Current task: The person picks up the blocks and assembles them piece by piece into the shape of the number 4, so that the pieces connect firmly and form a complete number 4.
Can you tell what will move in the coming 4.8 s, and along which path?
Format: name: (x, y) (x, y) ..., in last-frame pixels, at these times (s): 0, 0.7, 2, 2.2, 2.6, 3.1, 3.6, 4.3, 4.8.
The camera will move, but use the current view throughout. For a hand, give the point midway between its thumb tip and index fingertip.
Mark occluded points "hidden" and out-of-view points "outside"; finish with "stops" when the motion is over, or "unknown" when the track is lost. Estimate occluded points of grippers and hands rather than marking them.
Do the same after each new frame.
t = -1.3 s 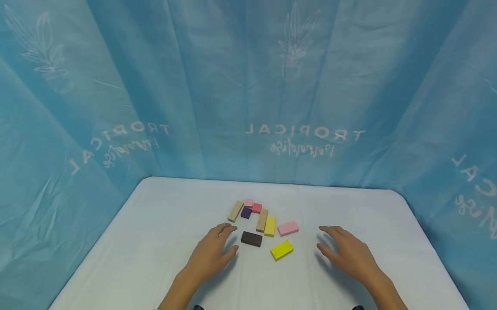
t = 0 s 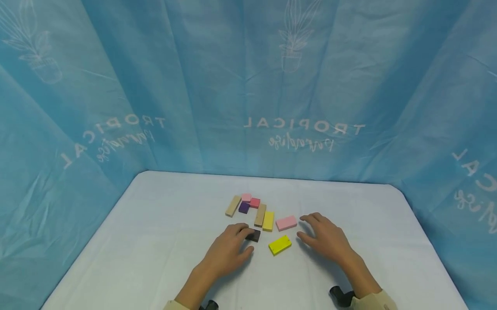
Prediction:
left hand: (249, 238) (260, 238) (275, 245) (275, 246) (275, 246) (275, 245) (275, 247) stops
right hand: (293, 226) (282, 222) stops

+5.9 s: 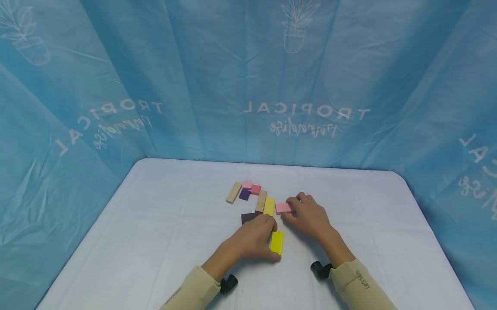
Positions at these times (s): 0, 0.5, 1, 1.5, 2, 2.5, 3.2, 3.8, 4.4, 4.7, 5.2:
bright yellow rectangular block: (276, 243) (274, 248) (275, 252) (275, 254) (276, 257) (275, 261) (273, 264) stops
left hand: (272, 243) (270, 248) (271, 252) (271, 253) (272, 256) (271, 260) (270, 264) (270, 265) (270, 265) (272, 263) (267, 247)
right hand: (279, 209) (277, 209) (277, 208) (274, 209) (270, 208) (266, 209) stops

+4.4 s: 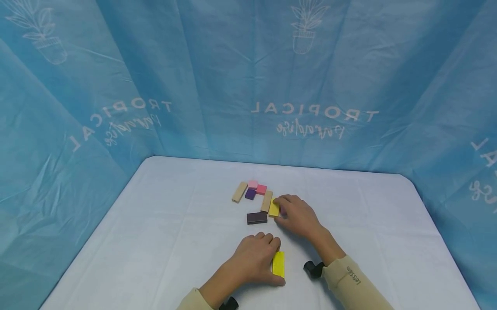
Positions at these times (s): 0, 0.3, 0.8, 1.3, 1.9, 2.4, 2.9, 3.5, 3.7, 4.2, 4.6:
left hand: (275, 265) (277, 263) (272, 246) (260, 223) (254, 208) (251, 199) (248, 194) stops

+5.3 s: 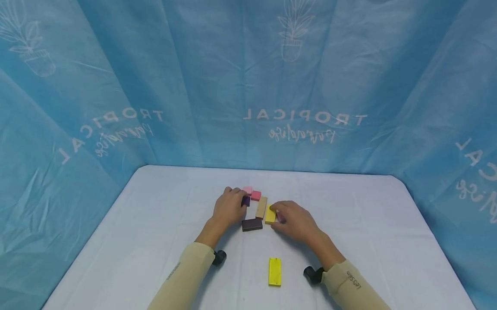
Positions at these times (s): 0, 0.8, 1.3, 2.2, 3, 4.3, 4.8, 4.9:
pale yellow rectangular block: (270, 214) (269, 219) (271, 223) (274, 233) (275, 242) (275, 246) stops
right hand: (265, 216) (264, 221) (266, 224) (269, 235) (269, 244) (269, 246) unknown

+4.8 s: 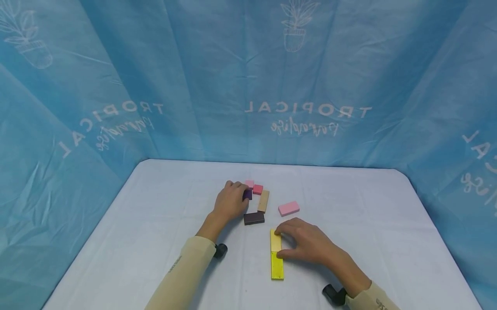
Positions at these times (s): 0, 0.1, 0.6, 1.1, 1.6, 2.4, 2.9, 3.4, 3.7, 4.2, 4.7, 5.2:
small purple block: (248, 195) (248, 195) (248, 195) (248, 195) (248, 195) (248, 195) (248, 195) (249, 194) (251, 193) (266, 205) (273, 213) (273, 218)
left hand: (243, 192) (243, 192) (243, 192) (243, 193) (243, 193) (243, 193) (242, 194) (244, 193) (247, 193) (261, 204) (268, 213) (269, 217)

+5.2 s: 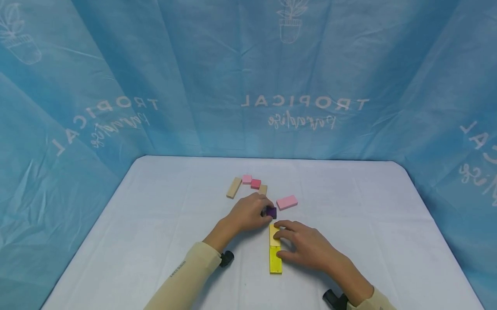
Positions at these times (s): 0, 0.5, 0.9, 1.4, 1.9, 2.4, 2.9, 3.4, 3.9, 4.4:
left hand: (267, 212) (268, 212) (268, 212) (268, 214) (269, 217) (269, 217) (267, 213) (264, 210) (256, 205) (251, 210)

